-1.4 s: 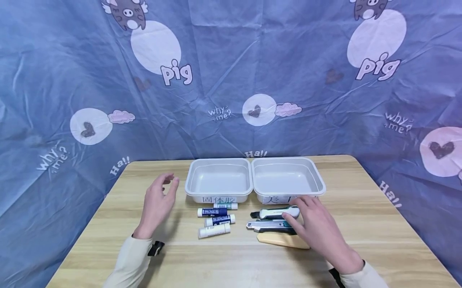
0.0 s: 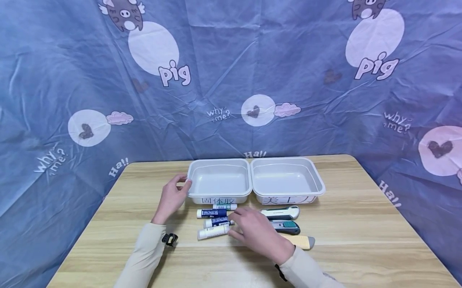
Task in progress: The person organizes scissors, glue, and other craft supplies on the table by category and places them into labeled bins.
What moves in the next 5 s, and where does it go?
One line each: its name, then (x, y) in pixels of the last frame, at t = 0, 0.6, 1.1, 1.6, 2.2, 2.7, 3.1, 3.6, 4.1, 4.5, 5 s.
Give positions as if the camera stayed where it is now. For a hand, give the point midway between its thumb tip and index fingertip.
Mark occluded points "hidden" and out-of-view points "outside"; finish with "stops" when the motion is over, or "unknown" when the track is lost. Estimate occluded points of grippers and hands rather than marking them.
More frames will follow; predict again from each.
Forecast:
white glue stick: (214, 232) (213, 232) (213, 234) (214, 234) (213, 234) (213, 233) (213, 232) (213, 233) (213, 227) (217, 206) (224, 192)
right hand: (232, 228) (225, 239) (226, 242) (228, 240) (227, 236) (226, 232) (225, 233) (225, 234) (227, 230) (228, 209) (235, 196)

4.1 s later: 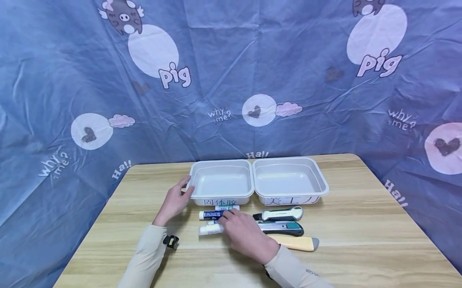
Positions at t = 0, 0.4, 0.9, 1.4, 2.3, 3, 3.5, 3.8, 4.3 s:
white glue stick: (215, 229) (219, 208) (226, 193) (229, 188) (228, 189) (229, 191) (223, 186) (220, 184) (215, 179)
right hand: (230, 231) (230, 210) (237, 197) (240, 192) stops

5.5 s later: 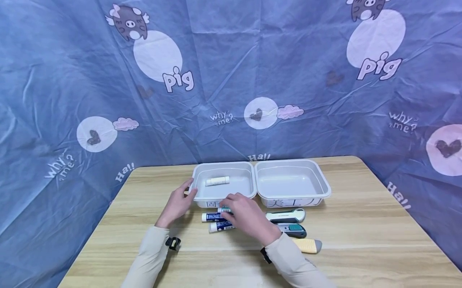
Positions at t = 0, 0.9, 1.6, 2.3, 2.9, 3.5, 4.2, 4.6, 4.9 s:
blue glue stick with white ends: (224, 226) (224, 226) (225, 226) (224, 227) (224, 228) (223, 225) (223, 216) (224, 213) (225, 210)
right hand: (223, 213) (224, 227) (227, 230) (227, 230) (226, 230) (226, 227) (225, 218) (226, 215) (227, 213)

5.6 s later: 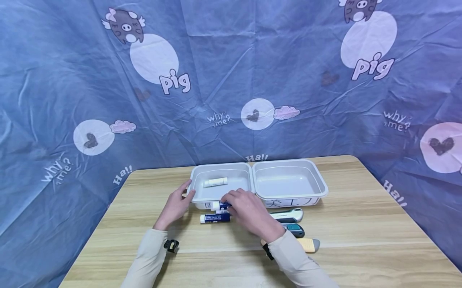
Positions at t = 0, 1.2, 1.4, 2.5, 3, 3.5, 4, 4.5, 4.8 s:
blue glue stick with white ends: (226, 206) (231, 200) (232, 199) (231, 196) (230, 196) (231, 187) stops
right hand: (228, 207) (235, 200) (236, 200) (236, 196) (238, 196) (238, 195) (237, 196) (230, 201) (224, 208)

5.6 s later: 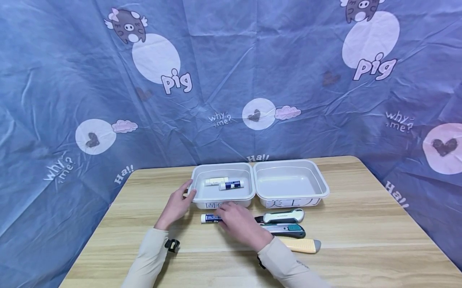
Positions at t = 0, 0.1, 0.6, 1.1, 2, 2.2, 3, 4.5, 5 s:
dark blue glue stick with one white end: (216, 218) (216, 218) (216, 219) (216, 218) (217, 220) (217, 221) (217, 217) (218, 206) (221, 201)
right hand: (220, 221) (221, 222) (222, 225) (223, 226) (226, 224) (226, 223) (228, 221) (231, 209) (233, 204)

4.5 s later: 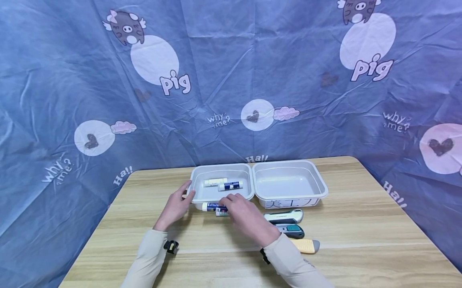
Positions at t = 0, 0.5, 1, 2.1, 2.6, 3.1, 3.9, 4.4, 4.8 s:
dark blue glue stick with one white end: (217, 207) (220, 202) (226, 196) (232, 194) stops
right hand: (230, 210) (232, 205) (237, 200) (239, 198) (231, 207) (231, 218) stops

